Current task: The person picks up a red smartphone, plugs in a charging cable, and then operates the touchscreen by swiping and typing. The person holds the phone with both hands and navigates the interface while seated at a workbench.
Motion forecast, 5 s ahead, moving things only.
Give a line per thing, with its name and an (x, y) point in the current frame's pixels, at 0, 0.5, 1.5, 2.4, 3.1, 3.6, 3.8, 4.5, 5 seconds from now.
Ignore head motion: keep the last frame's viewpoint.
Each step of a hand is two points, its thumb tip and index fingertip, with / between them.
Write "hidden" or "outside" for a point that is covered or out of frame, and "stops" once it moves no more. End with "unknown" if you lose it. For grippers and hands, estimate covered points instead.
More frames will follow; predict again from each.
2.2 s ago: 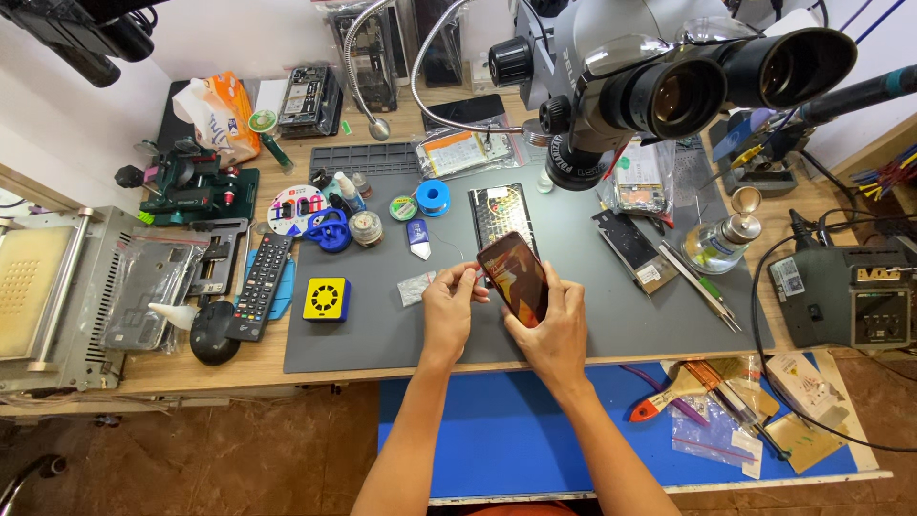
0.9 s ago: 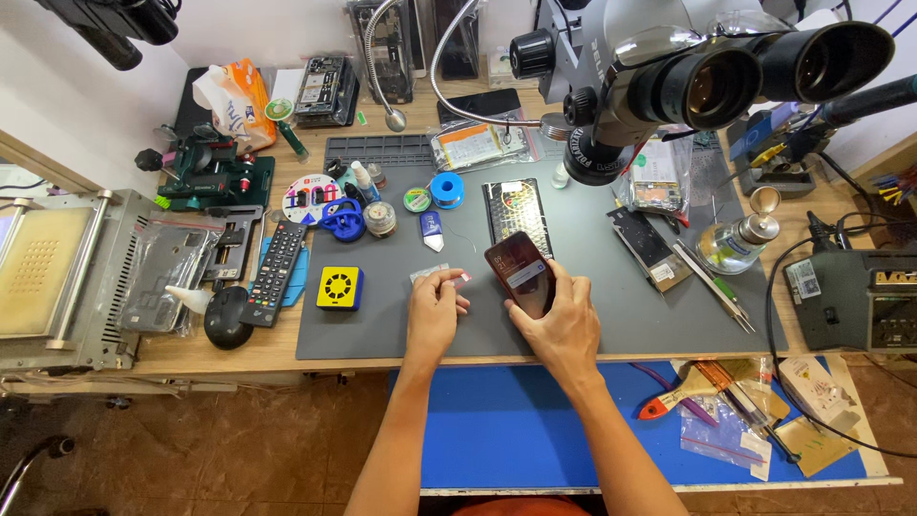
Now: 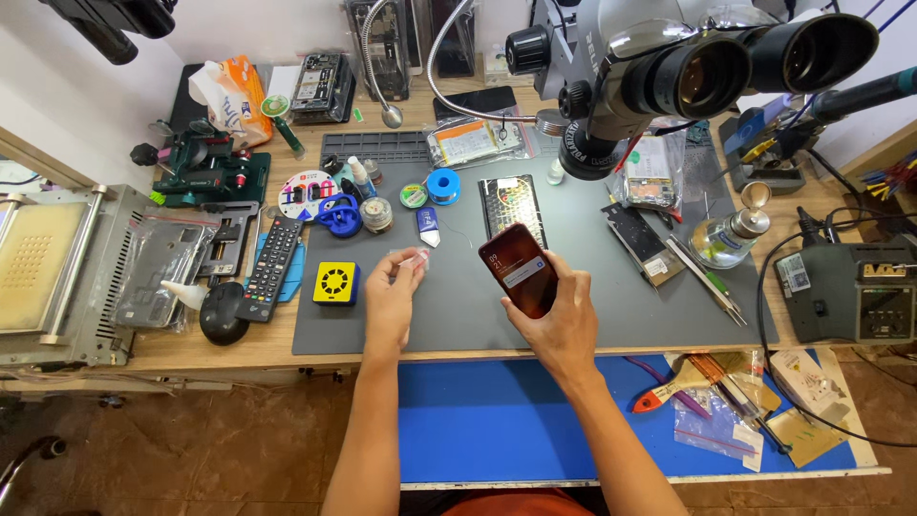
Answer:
red smartphone: (520, 271) (516, 271) (490, 275) (486, 276) (488, 284) (490, 270) (486, 268) (495, 262) (500, 260)
small red SIM tray: (418, 261) (453, 293) (439, 294) stops
left hand: (411, 261)/(417, 249) (442, 289)/(444, 290) (461, 275)/(481, 251) (458, 277)/(475, 253) (464, 281)/(481, 266) (461, 265)/(482, 247) (459, 263)/(478, 242) (467, 262)/(487, 247) (469, 255)/(495, 246)
right hand: (503, 305)/(550, 251) (499, 306)/(545, 253) (527, 289)/(517, 263) (512, 297)/(514, 262) (514, 306)/(516, 273) (509, 321)/(515, 248) (510, 324)/(515, 250) (510, 317)/(522, 244) (508, 313)/(531, 243)

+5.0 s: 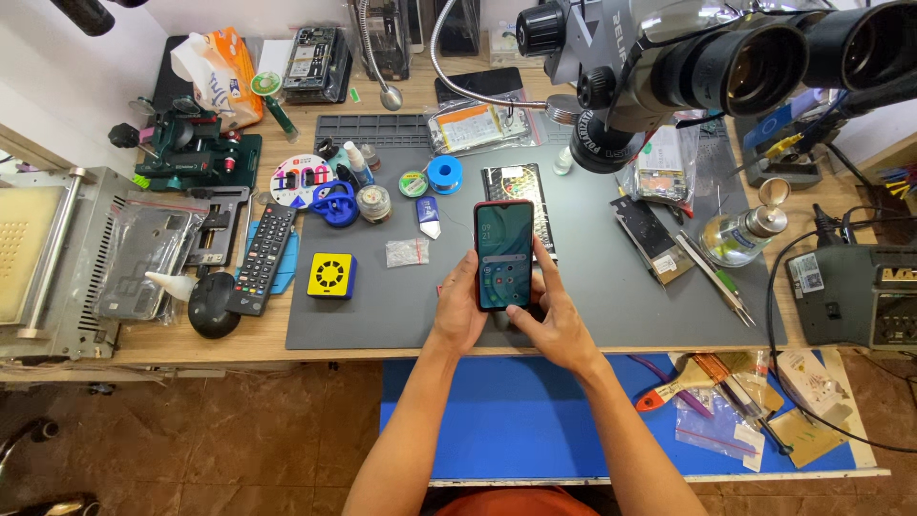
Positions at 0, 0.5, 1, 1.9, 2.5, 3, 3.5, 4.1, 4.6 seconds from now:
right hand: (512, 310)/(538, 238) (509, 300)/(535, 238) (528, 280)/(528, 245) (524, 285)/(531, 242) (508, 223)/(523, 193) (504, 216)/(517, 201) (521, 215)/(518, 206) (537, 228)/(522, 221) (525, 240)/(519, 228)

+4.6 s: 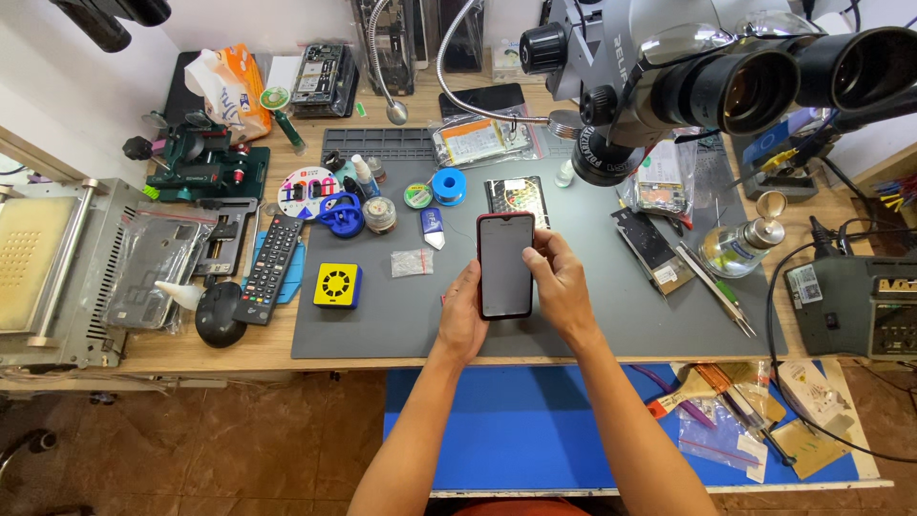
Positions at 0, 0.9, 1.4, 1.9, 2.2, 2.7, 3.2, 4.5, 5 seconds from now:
left hand: (476, 259)/(503, 253) (472, 258)/(497, 250) (474, 257)/(498, 251) (476, 258)/(498, 252) (475, 258)/(499, 253) (473, 259)/(496, 251) (474, 260)/(499, 249) (506, 305)/(509, 254) (508, 303)/(510, 253)
right hand: (529, 250)/(523, 238) (506, 297)/(523, 250) (490, 293)/(522, 248) (488, 289)/(525, 250) (493, 289)/(526, 251) (503, 285)/(523, 251) (524, 290)/(524, 251) (521, 294)/(531, 251) (515, 296)/(532, 252)

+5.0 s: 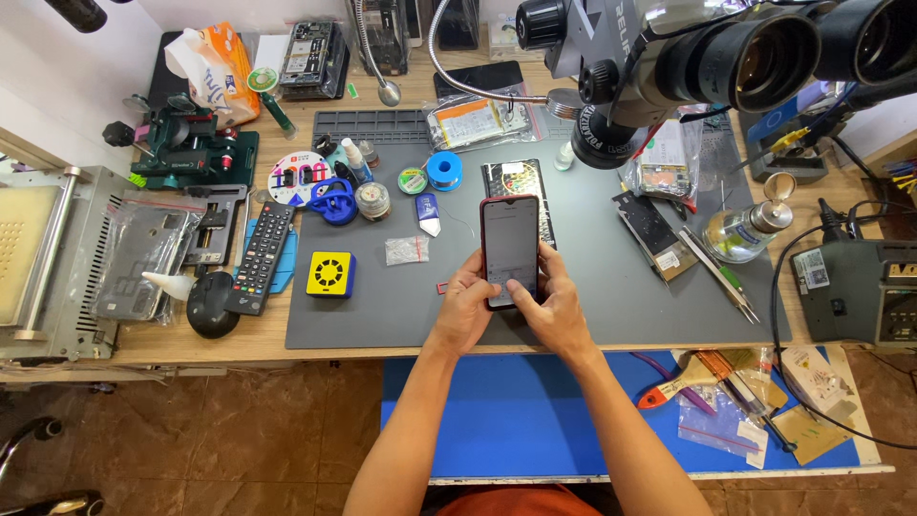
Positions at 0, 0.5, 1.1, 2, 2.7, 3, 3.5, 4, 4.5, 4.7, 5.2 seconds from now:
left hand: (504, 291)/(507, 240) (504, 289)/(508, 238) (507, 288)/(505, 240) (479, 297)/(482, 240) (487, 308)/(496, 266) stops
right hand: (512, 284)/(529, 239) (505, 289)/(528, 238) (518, 288)/(531, 237) (517, 292)/(511, 256) stops

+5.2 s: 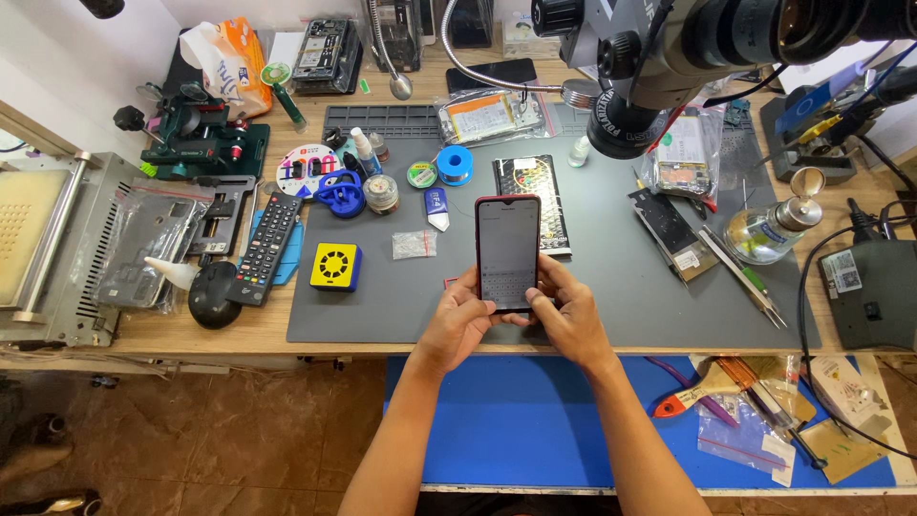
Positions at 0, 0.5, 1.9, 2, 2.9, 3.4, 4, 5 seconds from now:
left hand: (497, 305)/(510, 262) (497, 305)/(508, 260) (493, 299)/(504, 263) (492, 292)/(505, 261) (483, 280)/(508, 253) (484, 284)/(508, 251) (486, 290)/(507, 253) (488, 293)/(505, 256)
right hand: (532, 290)/(526, 252) (531, 290)/(550, 232) (517, 288)/(527, 244) (518, 289)/(525, 244) (494, 282)/(527, 251) (508, 280)/(525, 250) (513, 279)/(526, 251) (520, 279)/(524, 253)

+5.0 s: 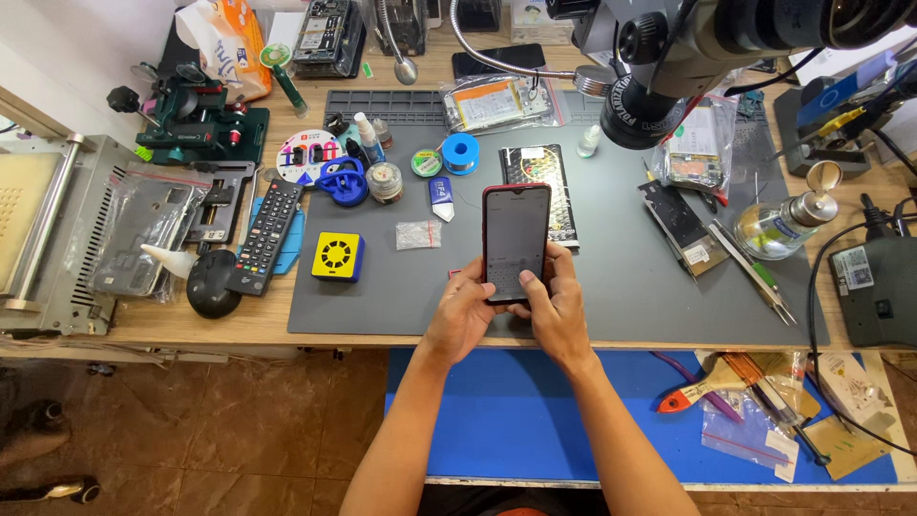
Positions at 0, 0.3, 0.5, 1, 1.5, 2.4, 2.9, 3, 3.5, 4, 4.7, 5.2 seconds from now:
right hand: (527, 272)/(532, 246) (530, 272)/(528, 250) (532, 271)/(529, 249) (545, 270)/(534, 249) (543, 278)/(534, 248) (529, 277)/(531, 247) (518, 282)/(532, 249) (517, 281)/(533, 250) (511, 281)/(533, 250) (508, 280)/(533, 249) (500, 289)/(533, 245) (508, 287)/(531, 242)

